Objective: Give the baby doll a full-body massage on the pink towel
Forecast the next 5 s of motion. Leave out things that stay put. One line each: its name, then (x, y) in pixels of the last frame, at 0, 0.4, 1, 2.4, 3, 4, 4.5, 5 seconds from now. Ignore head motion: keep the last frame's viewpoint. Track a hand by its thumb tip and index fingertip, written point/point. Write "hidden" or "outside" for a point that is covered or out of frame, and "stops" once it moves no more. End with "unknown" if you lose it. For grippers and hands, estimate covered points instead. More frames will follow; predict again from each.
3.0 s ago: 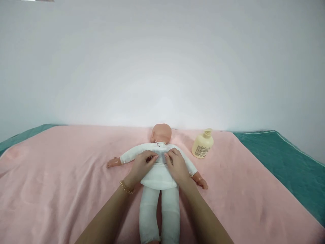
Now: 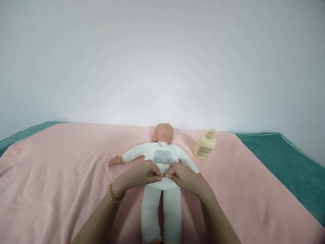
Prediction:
left hand: (161, 175)/(160, 179) (161, 175)/(162, 180) (161, 166)/(159, 172) (159, 155)/(161, 149) (160, 155)/(161, 147) (163, 181)/(154, 179) unknown
right hand: (168, 173)/(171, 183) (168, 172)/(167, 182) (169, 167)/(166, 172) (167, 153)/(163, 149) (166, 154)/(163, 147) unknown

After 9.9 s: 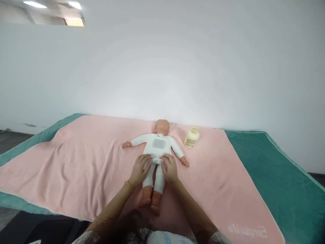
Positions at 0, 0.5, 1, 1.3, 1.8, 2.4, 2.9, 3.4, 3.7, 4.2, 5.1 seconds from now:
left hand: (150, 163)/(153, 160) (157, 156)/(158, 159) (156, 156)/(158, 156) (154, 157)/(158, 153) (154, 156)/(157, 150) (158, 141)/(159, 142) (158, 140)/(160, 140) (158, 141)/(159, 139) (158, 140)/(159, 138) (152, 147)/(155, 147) (151, 157)/(155, 157)
right hand: (163, 161)/(160, 159) (164, 159)/(160, 160) (162, 158)/(159, 157) (163, 159)/(159, 154) (163, 158)/(161, 151) (163, 141)/(160, 141) (163, 141)/(162, 139) (162, 141)/(161, 139) (162, 141)/(161, 138) (166, 146)/(162, 145) (164, 158)/(160, 158)

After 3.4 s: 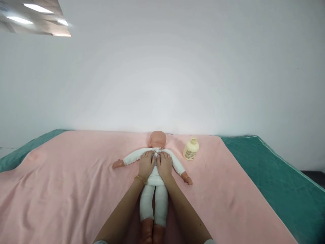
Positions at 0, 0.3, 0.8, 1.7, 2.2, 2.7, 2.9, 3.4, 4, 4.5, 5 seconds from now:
left hand: (154, 155)/(155, 153) (154, 155)/(155, 152) (148, 164)/(151, 164) (148, 178)/(152, 176) (149, 177)/(153, 174) (151, 178)/(154, 171) (151, 178)/(153, 168) (149, 170)/(151, 165) (153, 156)/(155, 155) (153, 157)/(155, 152) (154, 157)/(154, 151)
right hand: (159, 156)/(157, 153) (158, 156)/(157, 151) (164, 163)/(159, 161) (163, 177)/(158, 177) (162, 176)/(157, 175) (160, 176)/(156, 173) (160, 177)/(157, 170) (162, 167)/(157, 166) (158, 155)/(156, 156) (158, 155)/(156, 153) (157, 155)/(157, 151)

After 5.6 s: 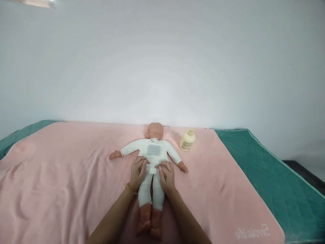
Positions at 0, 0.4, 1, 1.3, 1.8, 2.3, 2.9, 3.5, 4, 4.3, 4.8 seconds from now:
left hand: (144, 161)/(149, 164) (147, 159)/(148, 169) (149, 160)/(151, 165) (148, 160)/(152, 160) (148, 159)/(152, 158) (143, 149)/(147, 150) (150, 148)/(152, 145) (150, 148)/(153, 143) (150, 148)/(153, 143) (150, 148)/(153, 143) (148, 159)/(152, 158)
right hand: (161, 167)/(155, 166) (159, 165)/(154, 169) (159, 164)/(154, 164) (158, 166)/(154, 162) (157, 165)/(155, 159) (160, 147)/(155, 150) (158, 147)/(154, 146) (156, 147)/(155, 144) (156, 146)/(155, 142) (155, 147)/(155, 142) (162, 157)/(157, 155)

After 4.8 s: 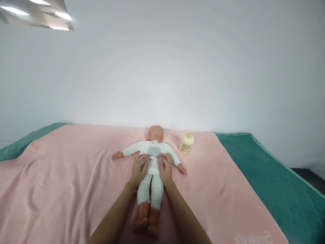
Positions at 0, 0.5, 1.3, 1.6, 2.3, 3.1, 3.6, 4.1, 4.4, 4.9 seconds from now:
baby doll with white cloth body: (152, 163) (152, 163) (152, 163) (152, 163) (153, 163) (154, 161) stops
left hand: (148, 159)/(152, 158) (150, 164)/(152, 169) (149, 163)/(151, 164) (149, 163)/(152, 160) (149, 162)/(152, 159) (152, 145)/(153, 146) (152, 146)/(154, 145) (152, 146)/(154, 143) (150, 152)/(153, 151) (151, 170)/(152, 170)
right hand: (161, 157)/(157, 156) (156, 165)/(153, 171) (159, 162)/(154, 165) (159, 161)/(155, 161) (159, 160)/(155, 159) (158, 146)/(156, 148) (157, 146)/(155, 146) (157, 146)/(155, 143) (159, 151)/(154, 154) unknown

